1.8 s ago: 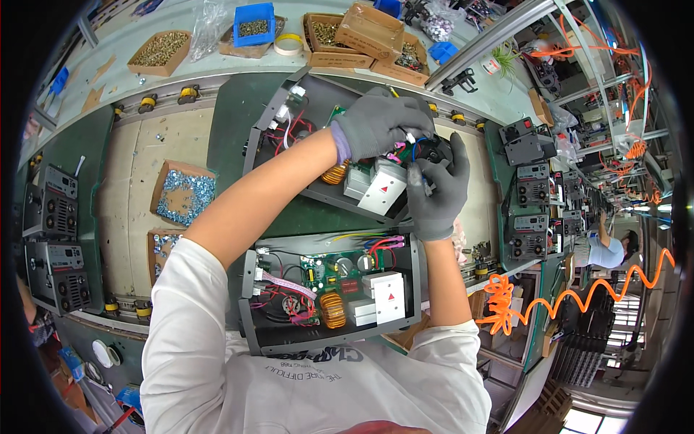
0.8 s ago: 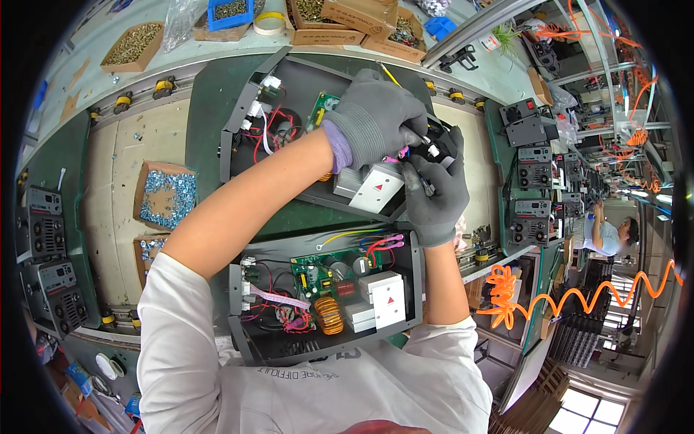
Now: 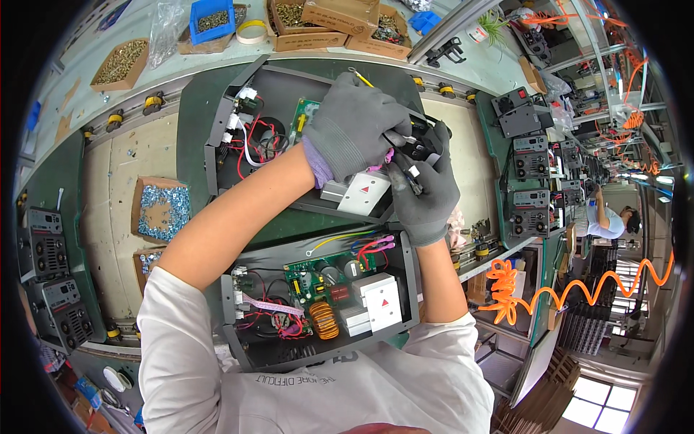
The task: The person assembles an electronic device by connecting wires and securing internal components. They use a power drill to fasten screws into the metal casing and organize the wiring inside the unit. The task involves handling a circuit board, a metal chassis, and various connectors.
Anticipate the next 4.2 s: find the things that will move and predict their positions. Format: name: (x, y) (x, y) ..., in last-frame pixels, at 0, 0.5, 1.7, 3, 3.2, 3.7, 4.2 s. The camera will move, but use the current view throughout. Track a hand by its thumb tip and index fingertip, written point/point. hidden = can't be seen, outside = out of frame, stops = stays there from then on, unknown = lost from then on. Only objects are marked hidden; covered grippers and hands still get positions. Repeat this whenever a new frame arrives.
black wire with white connector: (403, 157) (412, 174) (402, 156) (364, 139) (377, 152) (395, 147) (393, 152)
left hand: (395, 136)/(398, 133) (404, 138)/(405, 136) (394, 134)/(397, 126) (378, 138)/(395, 125) (389, 141)/(399, 127) (386, 121)/(397, 105) (375, 128)/(397, 117)
right hand: (393, 170)/(401, 157) (391, 167)/(401, 156) (411, 153)/(454, 114) (384, 148)/(398, 129) (386, 142)/(399, 128) (409, 143)/(411, 138) (413, 148)/(412, 139)

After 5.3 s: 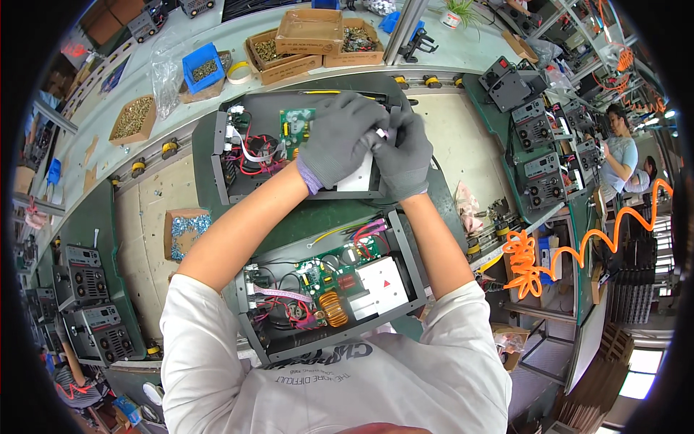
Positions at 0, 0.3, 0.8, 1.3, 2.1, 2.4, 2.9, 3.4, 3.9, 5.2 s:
open dark metal chassis with circuit board: (304, 145) (302, 146) (301, 144) (300, 147) (311, 144) (313, 147) (311, 154) stops
black wire with white connector: (380, 132) (378, 134) (375, 136) (371, 138) (263, 111) (257, 108) (259, 87) (242, 109) (245, 107) hidden
left hand: (376, 135)/(383, 120) (359, 117)/(367, 108) (354, 126)/(366, 114) (361, 125)/(368, 115) (255, 78)/(256, 74) (260, 95)/(260, 85) (232, 98)/(247, 74) (218, 86)/(253, 79) (222, 82)/(256, 80) (230, 87)/(259, 74)
right hand: (374, 137)/(389, 124) (368, 132)/(391, 116) (375, 131)/(395, 116) (377, 129)/(395, 116) (385, 122)/(393, 118) (277, 119)/(267, 90) (268, 67)/(271, 66) (250, 116)/(255, 106) (262, 113)/(258, 104) (252, 109)/(253, 105)

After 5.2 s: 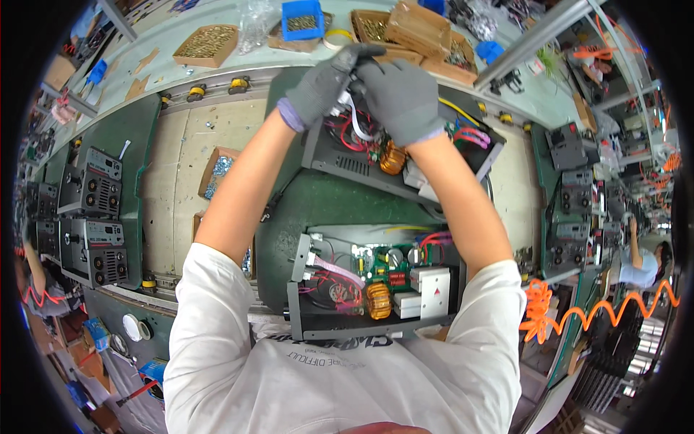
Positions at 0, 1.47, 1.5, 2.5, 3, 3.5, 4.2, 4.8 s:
open dark metal chassis with circuit board: (376, 282) (376, 282) (376, 282) (486, 259) (479, 263) (469, 262) (467, 262) (395, 264)
green conveyor pallet: (371, 206) (371, 206) (371, 206) (464, 193) (459, 197) (446, 195) (443, 194) (361, 183)
bent silver metal strip: hidden hidden hidden (353, 222) (347, 208) (348, 204) (277, 193) (221, 218)
bent silver metal strip: hidden hidden hidden hidden hidden (337, 206) (272, 193) (221, 222)
left hand: (358, 51)/(380, 50) (264, 243)/(251, 229) (270, 254)/(256, 239) (352, 231)/(340, 229) (346, 218)/(340, 216) (347, 219)/(340, 216) (286, 206)/(282, 196) (235, 232)/(222, 222)
right hand: (365, 81)/(367, 77) (418, 156)/(423, 138) (423, 163)/(430, 144) (542, 237)/(548, 231) (539, 238)/(546, 232) (535, 237)/(542, 229) (533, 237)/(541, 229) (472, 231)/(484, 217)

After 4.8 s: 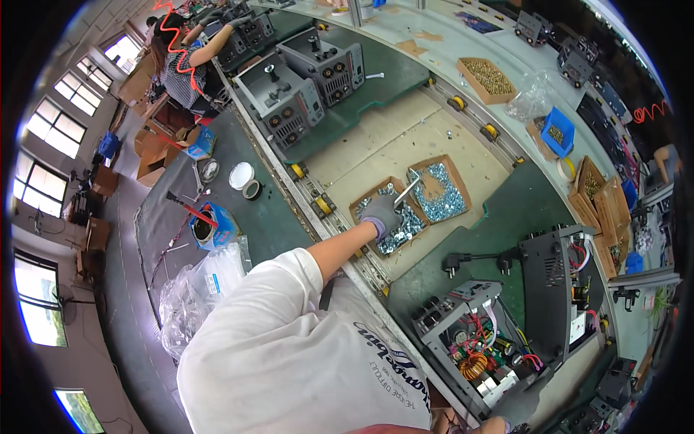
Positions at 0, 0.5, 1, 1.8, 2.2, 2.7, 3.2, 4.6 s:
open dark metal chassis with circuit board: (475, 349) (468, 338) (466, 332) (466, 332) (466, 332) (466, 332) (469, 341) (467, 342)
bent silver metal strip: (401, 197) (380, 183) (490, 235) (510, 314) (507, 330) (522, 354) (457, 349) (451, 347)
bent silver metal strip: (398, 200) (378, 183) (484, 231) (496, 307) (490, 323) (478, 329) (419, 241) (415, 249)
small silver bolt: hidden hidden (484, 290) (533, 339) (534, 345) (564, 349) (435, 312) hidden
left hand: (401, 217)/(397, 200) (388, 200)/(383, 194) (488, 298)/(481, 282) (486, 331)/(489, 326) (484, 353)/(493, 334) (472, 356)/(497, 326) (426, 259)/(436, 262) (427, 268)/(434, 273)
right hand: (534, 374)/(545, 374) (528, 366)/(538, 366) (490, 320)/(500, 291) (529, 345)/(533, 330) (532, 353)/(534, 326) (564, 367)/(551, 321) (441, 323)/(444, 316) (425, 313)/(427, 308)

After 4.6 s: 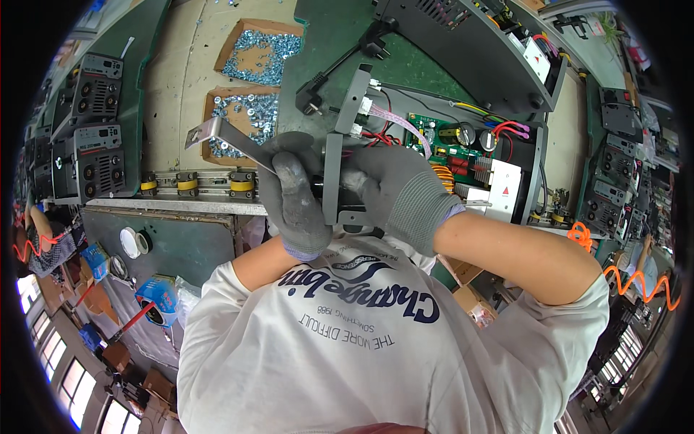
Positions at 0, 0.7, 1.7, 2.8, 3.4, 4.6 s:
open dark metal chassis with circuit board: (432, 168) (435, 165) (437, 165) (445, 163) stops
bent silver metal strip: (252, 150) (254, 151) (217, 123) (211, 106) (282, 97) (412, 171)
small silver bolt: hidden hidden hidden (284, 133) (392, 140) (473, 140)
left hand: (283, 154)/(307, 144) (282, 158)/(314, 158) (240, 138)/(236, 125) (268, 129)/(266, 108) (373, 134)/(371, 109) (380, 232)/(409, 189)
right hand: (350, 186)/(349, 176) (355, 191)/(352, 176) (357, 195)/(357, 179) (363, 174)/(365, 139) (403, 150)/(399, 119) (465, 159)/(470, 136)

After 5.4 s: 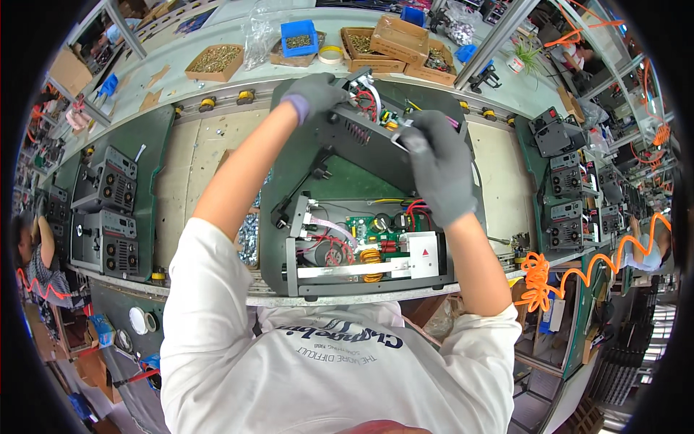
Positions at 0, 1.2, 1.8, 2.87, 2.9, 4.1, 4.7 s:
left hand: (342, 93)/(331, 84) (318, 86)/(339, 86) (329, 93)/(342, 90) (336, 97)/(342, 87) (336, 98)/(342, 87) (331, 93)/(337, 85) (261, 190)/(259, 183)
right hand: (407, 132)/(410, 126) (335, 123)/(341, 124) (341, 126)/(340, 123) (347, 125)/(349, 123) (346, 124)/(348, 123) (339, 107)/(344, 109) (367, 105)/(369, 99)

